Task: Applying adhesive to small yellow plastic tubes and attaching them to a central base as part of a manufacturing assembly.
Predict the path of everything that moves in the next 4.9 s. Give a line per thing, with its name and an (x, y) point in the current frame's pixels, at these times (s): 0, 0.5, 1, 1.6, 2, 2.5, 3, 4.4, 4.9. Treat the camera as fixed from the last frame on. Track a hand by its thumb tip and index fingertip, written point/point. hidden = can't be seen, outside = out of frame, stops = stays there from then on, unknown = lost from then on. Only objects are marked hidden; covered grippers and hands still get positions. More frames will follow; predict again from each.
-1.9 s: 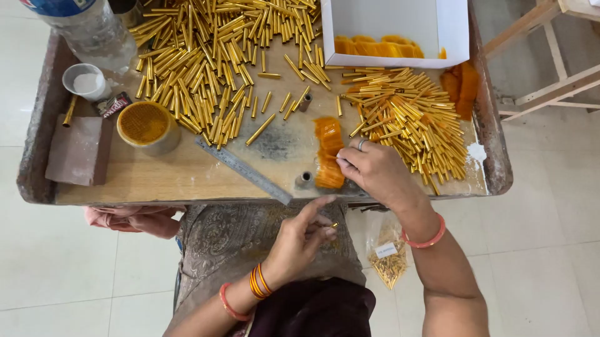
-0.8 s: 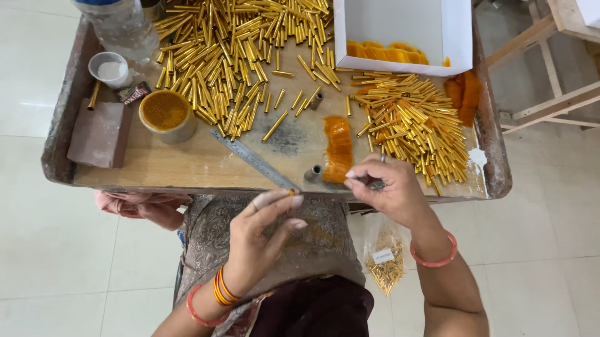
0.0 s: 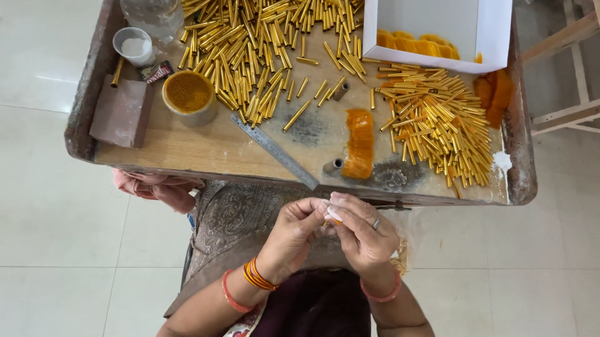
gold metal tube: (325, 198) (325, 206) (323, 207) (323, 205) (340, 206) (361, 208) (350, 206) hidden hidden
gold metal tube: (291, 123) (291, 123) (291, 123) (291, 123) (291, 123) (291, 123) (291, 123) (305, 105) (298, 117)
longer gold metal tube: (301, 111) (301, 111) (301, 111) (301, 111) (301, 111) (301, 111) (301, 111) (310, 100) (303, 104)
tuft of orange bristles: (335, 221) (349, 208) (337, 210) (331, 204) hidden hidden hidden hidden hidden
left hand: (323, 205)/(331, 210) (314, 209)/(316, 202) (316, 208)/(318, 202) (322, 209)/(316, 202) (305, 207)/(309, 200) (341, 216)/(340, 215) (336, 215)/(332, 207) (298, 125)/(302, 108) (292, 130)/(294, 111)
right hand: (327, 215)/(333, 207) (350, 207)/(349, 204) (331, 210)/(336, 199) (330, 207)/(337, 190) (345, 176)/(352, 170) (370, 205)/(369, 199) (358, 205)/(359, 201) (329, 173)/(343, 156) (327, 169)/(341, 154)

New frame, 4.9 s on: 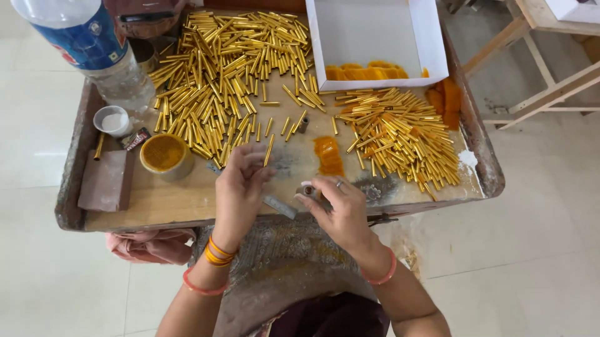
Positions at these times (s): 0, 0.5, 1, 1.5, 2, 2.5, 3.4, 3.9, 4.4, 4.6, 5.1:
gold metal tube: hidden hidden hidden hidden hidden (321, 243) (307, 236) (307, 247) (303, 241) (303, 229) (302, 223)
gold metal tube: (267, 157) (275, 176) (277, 178) (268, 180) stops
longer gold metal tube: (270, 145) (265, 162) stops
small grey hollow cylinder: (308, 192) (308, 191) (303, 194) (301, 198) (295, 195) stops
tuft of orange bristles: hidden hidden hidden hidden hidden (304, 247) (298, 229) (295, 233) (292, 237) (293, 225) (291, 218)
left hand: (262, 170)/(261, 154) (270, 179)/(271, 144) (276, 182)/(273, 176) (294, 243)/(305, 244) (307, 250)/(324, 254) (316, 230)/(328, 223) (306, 242)/(309, 234) (298, 238)/(297, 237) (285, 233)/(287, 234) (261, 229)/(254, 217) (285, 228)/(263, 212)
right hand: (298, 200)/(308, 185) (301, 200)/(309, 183) (298, 200)/(306, 184) (295, 204)/(305, 188) (301, 200)/(306, 183) (326, 238)/(327, 235) (316, 249)/(322, 240) (311, 256)/(308, 238) (306, 250)/(301, 235) (306, 236)/(305, 224) (305, 232)/(303, 220)

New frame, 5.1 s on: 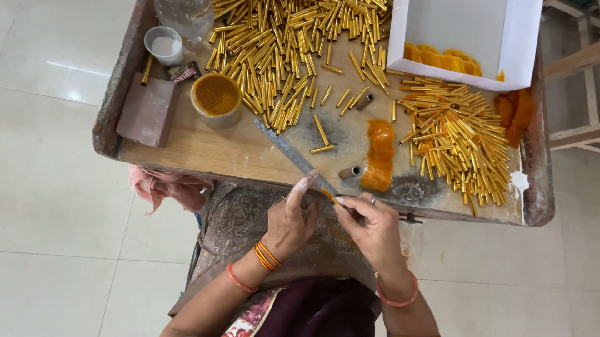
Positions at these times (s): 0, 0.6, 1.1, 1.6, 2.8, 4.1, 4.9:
gold metal tube: (337, 201) (338, 217) (336, 233) (340, 234) (343, 239) (344, 219) (368, 195)
tuft of orange bristles: (326, 193) (330, 208) (336, 215) (339, 218) (348, 220) hidden (354, 195)
left hand: (315, 202)/(302, 181) (317, 219)/(307, 188) (335, 231)/(341, 228) (339, 231)/(343, 229) (345, 236)/(355, 222) (333, 219)/(336, 211) (332, 218)/(337, 209)
right hand: (337, 210)/(338, 198) (340, 226)/(345, 208) (347, 220)/(345, 215) (350, 219)/(351, 216) (367, 220)/(359, 212) (350, 229)/(355, 217) (364, 194)/(372, 189)

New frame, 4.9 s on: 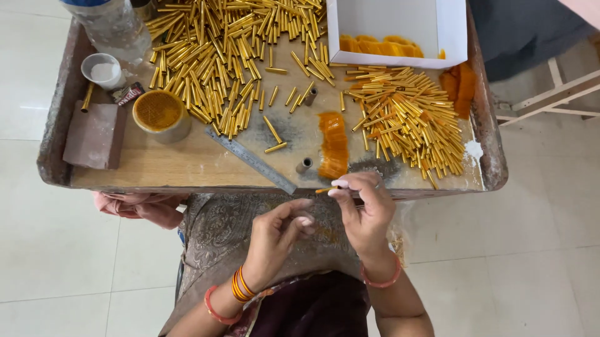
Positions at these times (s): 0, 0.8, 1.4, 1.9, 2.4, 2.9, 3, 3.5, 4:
gold metal tube: (334, 189) (336, 195) (320, 165) hidden hidden hidden hidden hidden (334, 228)
small grey hollow cylinder: (304, 166) (304, 166) (304, 166) (317, 163) (311, 169) stops
tuft of orange bristles: (321, 191) (323, 202) hidden hidden hidden hidden hidden hidden (314, 231)
left hand: (306, 217)/(311, 207) (317, 220)/(309, 197) (281, 187)/(276, 182) (274, 153)/(273, 136) (299, 223)/(313, 225) (307, 230)/(325, 236) (308, 229)/(326, 236) (310, 228)/(331, 238) (325, 220)/(334, 207)
right hand: (329, 189)/(337, 183) (344, 191)/(344, 186) (309, 167)/(324, 153) (309, 169)/(320, 156) (303, 174)/(317, 159) (299, 179)/(313, 163) (299, 180)/(313, 165) (308, 173)/(316, 156) (340, 224)/(342, 218)

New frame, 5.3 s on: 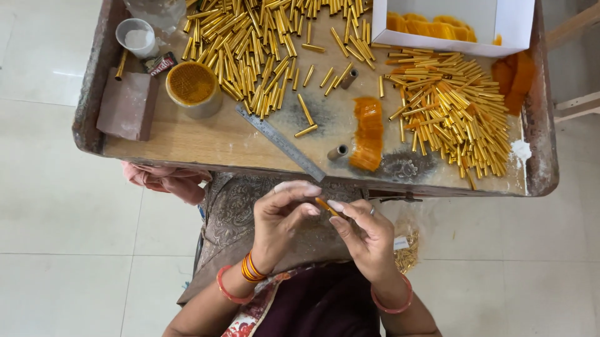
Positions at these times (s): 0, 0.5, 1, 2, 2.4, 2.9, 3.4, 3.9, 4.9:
gold metal tube: (333, 212) (330, 206) (335, 188) (331, 185) (330, 185) hidden hidden hidden hidden
gold metal tube: (306, 130) (306, 130) (306, 130) (306, 130) (306, 130) (319, 122) (368, 190) (372, 193) (380, 198)
tuft of orange bristles: (321, 202) (318, 198) (324, 179) (325, 181) (319, 176) hidden hidden hidden hidden
left hand: (317, 209)/(314, 192) (298, 188)/(307, 176) (304, 191)/(288, 165) (306, 192)/(319, 175) (302, 194)/(323, 175) (310, 140)/(309, 132) (350, 195)/(354, 187) (370, 199)/(347, 133) (371, 207)/(371, 165)
right hand: (334, 220)/(335, 203) (332, 215)/(330, 201) (338, 196)/(339, 183) (335, 196)/(332, 180) (336, 194)/(334, 181) (416, 140)/(422, 129) (365, 159)/(378, 151) (434, 144)/(423, 111) (381, 151)/(382, 141)

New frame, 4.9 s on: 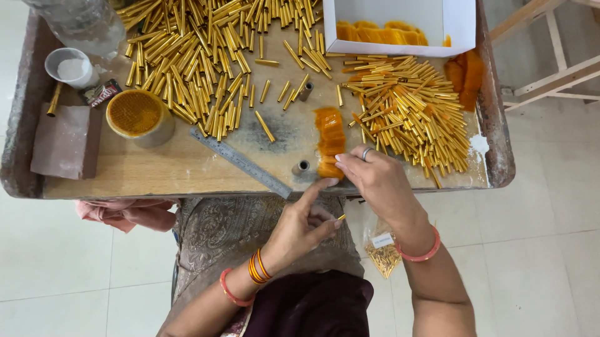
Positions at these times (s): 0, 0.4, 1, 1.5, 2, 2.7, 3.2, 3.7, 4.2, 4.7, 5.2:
gold metal tube: (340, 218) (339, 215) (325, 233) (305, 206) (305, 214) (305, 225) (301, 222) (318, 219) (335, 217) (326, 216) (324, 178)
tuft of orange bristles: hidden hidden hidden (308, 228) (311, 240) (324, 225) (306, 223) (307, 222) (309, 221) (310, 220) (309, 179)
left hand: (336, 224)/(333, 181) (334, 223)/(330, 177) (308, 248)/(325, 242) (302, 233)/(304, 218) (299, 221)/(307, 227) (289, 230)/(292, 223) (297, 227)/(289, 222) (277, 227)/(284, 219) (313, 229)/(310, 224) (302, 226)/(300, 202) (248, 186)/(251, 172)
right hand: (341, 167)/(340, 158) (339, 168)/(339, 160) (339, 167)/(341, 157) (316, 239)/(321, 233) (302, 234)/(306, 225) (321, 225)/(320, 219) (306, 227)/(309, 209) (312, 188)/(317, 182) (340, 214)/(338, 211) (329, 215)/(332, 213) (321, 180)/(331, 171)

